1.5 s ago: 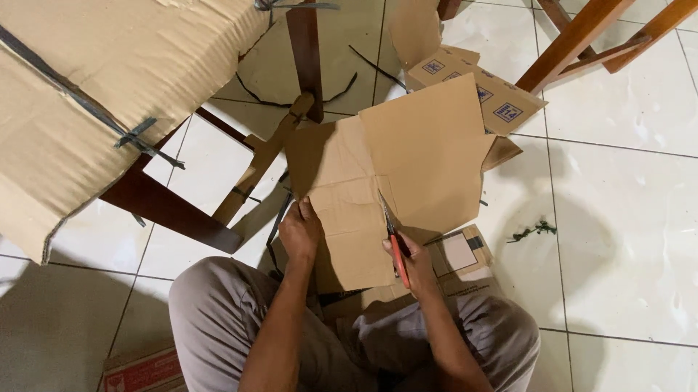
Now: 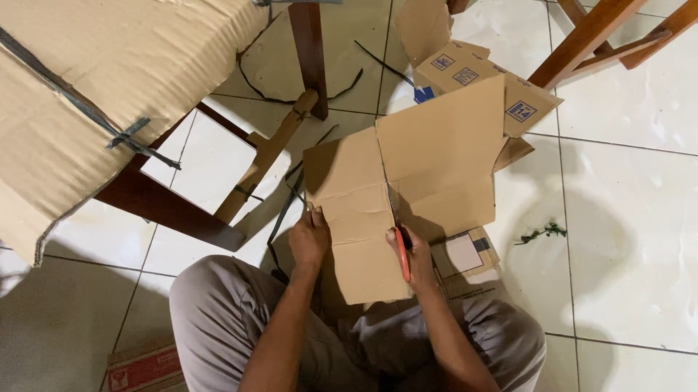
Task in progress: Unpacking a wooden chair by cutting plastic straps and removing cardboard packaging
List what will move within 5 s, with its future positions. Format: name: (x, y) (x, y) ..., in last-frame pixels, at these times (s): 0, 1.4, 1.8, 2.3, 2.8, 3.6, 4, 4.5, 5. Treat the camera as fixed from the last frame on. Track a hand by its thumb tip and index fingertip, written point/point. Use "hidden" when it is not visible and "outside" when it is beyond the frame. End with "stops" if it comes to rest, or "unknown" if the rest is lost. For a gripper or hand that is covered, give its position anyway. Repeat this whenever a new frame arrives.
red-handled scissors: (400, 240) (403, 241) (407, 236) (409, 232) (413, 237) hidden hidden (429, 244) (429, 244)
rectangular creased cardboard piece: (354, 216) (357, 225) (361, 235) (364, 228) (356, 210) (408, 216) (386, 212) (318, 214) (200, 245)
folded cardboard offcut with pointed flap: (443, 161) (460, 191) stops
left hand: (316, 207)/(319, 220) (318, 213)/(323, 223) (324, 216)/(329, 227) (322, 212)/(330, 226) (320, 203)/(331, 217) (362, 239)/(368, 238) (360, 242)/(366, 233) (252, 247)/(271, 243) (134, 271)/(156, 265)
right hand: (386, 228)/(389, 243) (389, 232)/(393, 245) (395, 228)/(399, 234) (396, 229)/(410, 227) (413, 240)/(422, 232) (434, 239)/(429, 225) (424, 238)/(420, 227) (359, 245)/(356, 238) (253, 247)/(266, 252)

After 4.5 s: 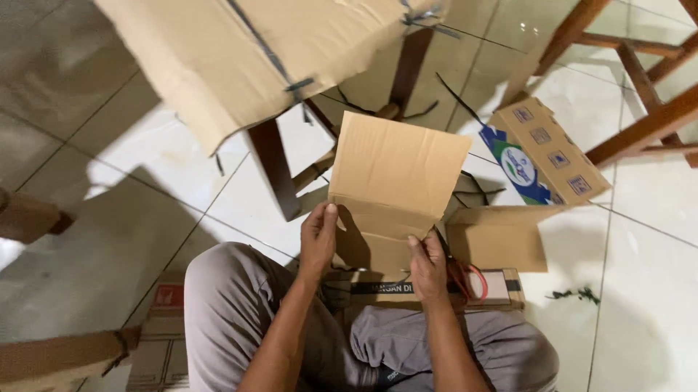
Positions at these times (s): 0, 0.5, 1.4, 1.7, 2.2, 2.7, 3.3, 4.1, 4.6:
rectangular creased cardboard piece: (387, 196) (283, 193) (276, 168) (290, 166) (287, 168) (290, 164) (285, 171) stops
left hand: (331, 204)/(343, 207) (229, 196)/(245, 198) (216, 161)/(237, 167) (222, 147)/(244, 144) (255, 142)/(261, 132) (262, 151)/(256, 143) (255, 155)/(250, 148) (228, 197)/(224, 191) (257, 146)/(251, 143)
right hand: (412, 235)/(410, 229) (324, 208)/(330, 217) (306, 168)/(325, 168) (308, 157)/(326, 159) (297, 156)/(309, 148) (270, 168)/(307, 146) (267, 175)/(297, 148) (272, 168)/(295, 174) (256, 170)/(284, 156)

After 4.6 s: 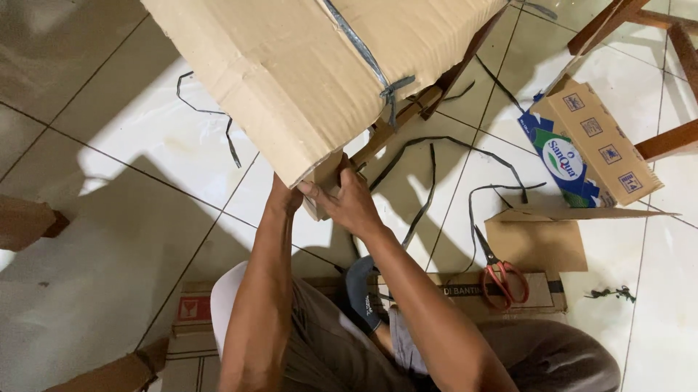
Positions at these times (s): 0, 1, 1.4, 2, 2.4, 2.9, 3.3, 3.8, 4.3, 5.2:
red-handled scissors: (497, 270) (497, 270) (497, 270) (497, 270) (497, 270) (497, 270) (497, 270) (497, 270) (493, 264) (433, 250)
left hand: (292, 150)/(283, 145) (303, 197)/(293, 170) (343, 189)/(309, 162) (329, 184)/(317, 165) (335, 182)/(321, 167) (335, 184)/(323, 166) (342, 181)/(326, 179) (337, 182)/(325, 169) (335, 182)/(320, 158) (344, 181)/(326, 159)
right hand: (303, 187)/(329, 165) (315, 195)/(330, 165) (316, 190)/(328, 172) (308, 193)/(330, 159) (317, 213)/(335, 179) (326, 218)/(343, 191) (305, 217)/(345, 182) (381, 231)/(380, 222) (484, 277)/(502, 261) (426, 267)/(434, 234)

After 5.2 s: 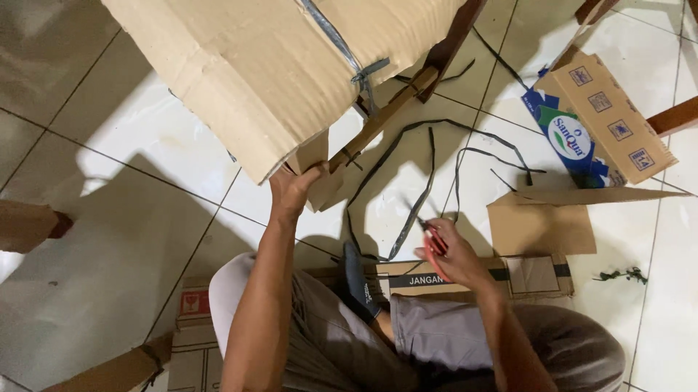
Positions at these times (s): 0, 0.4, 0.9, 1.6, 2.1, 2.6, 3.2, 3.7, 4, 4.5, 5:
red-handled scissors: (431, 237) (392, 181) (384, 161) (380, 200) (367, 180) (385, 197) (468, 236) (452, 258) (460, 273) (452, 259) (444, 261)
rectangular creased cardboard piece: (316, 169) (324, 173) (326, 181) (329, 181) (324, 176) (337, 170) (484, 170) (440, 165) (457, 157) (469, 172) (470, 177)
left hand: (335, 171)/(316, 148) (331, 176)/(316, 167) (329, 172)/(333, 165) (329, 168)/(333, 159) (334, 176)/(316, 159) (346, 182)/(289, 161) (433, 239)/(417, 234) (411, 215)/(405, 216) (412, 216)/(407, 213) (419, 224)/(415, 224) (421, 226)/(417, 226)
right hand: (424, 254)/(431, 220) (394, 196)/(395, 165) (391, 167)/(378, 152) (375, 217)/(383, 196) (353, 185)/(357, 176) (375, 207)/(380, 184) (441, 222)/(449, 227) (438, 253)/(431, 248) (437, 264)/(431, 267) (430, 251)/(427, 254) (423, 254)/(431, 276)

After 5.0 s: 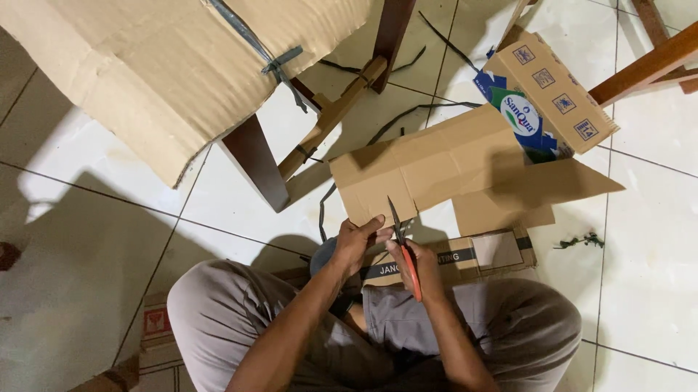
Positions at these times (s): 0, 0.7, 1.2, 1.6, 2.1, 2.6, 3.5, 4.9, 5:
red-handled scissors: (404, 248) (417, 248) (418, 241) (416, 239) (406, 252) stops
rectangular creased cardboard piece: (425, 163) (409, 155) (424, 171) (420, 176) (411, 149) (444, 171) (288, 181) (270, 162) (271, 159)
left hand: (383, 217)/(380, 217) (369, 204)/(365, 199) (375, 214)/(371, 207) (375, 215)/(373, 209) (368, 208)/(366, 203) (390, 226)/(385, 220) (298, 216)/(200, 189) (296, 172)/(277, 142) (289, 165)/(273, 142)
right hand: (387, 244)/(397, 264) (404, 238)/(396, 245) (408, 233)/(394, 232) (400, 230)/(391, 240) (391, 255)/(399, 241) (421, 230)/(425, 224) (340, 198)/(343, 175) (263, 188)/(264, 171) (259, 188)/(264, 166)

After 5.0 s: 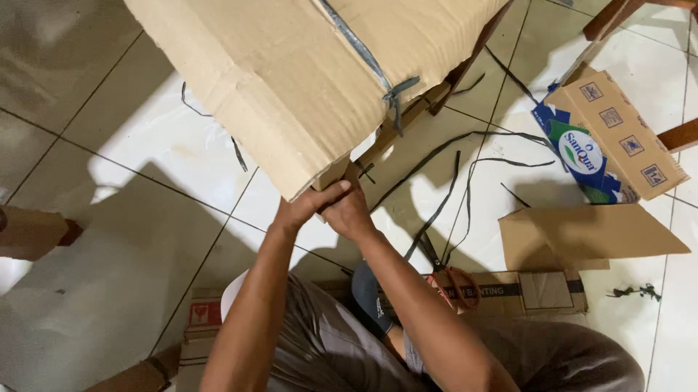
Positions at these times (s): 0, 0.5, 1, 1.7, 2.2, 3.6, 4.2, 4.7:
rectangular creased cardboard piece: (333, 177) (333, 186) (331, 201) (328, 212) (333, 206) (355, 210) (348, 209) (349, 208)
thin black plastic strap: (470, 174) (470, 174) (470, 174) (470, 174) (470, 174) (469, 194) (486, 218) (452, 252)
left hand: (354, 187)/(336, 160) (343, 179)/(340, 167) (333, 188)/(339, 178) (323, 189)/(329, 171) (327, 192)/(332, 168) (366, 198)/(337, 169) (365, 194)/(352, 178) (366, 192)/(351, 177)
right hand: (316, 203)/(322, 182) (323, 212)/(337, 167) (303, 228)/(344, 193) (316, 226)/(328, 209) (313, 221)/(328, 202) (458, 245)/(470, 245) (508, 244)/(506, 245) (476, 262)/(482, 265)

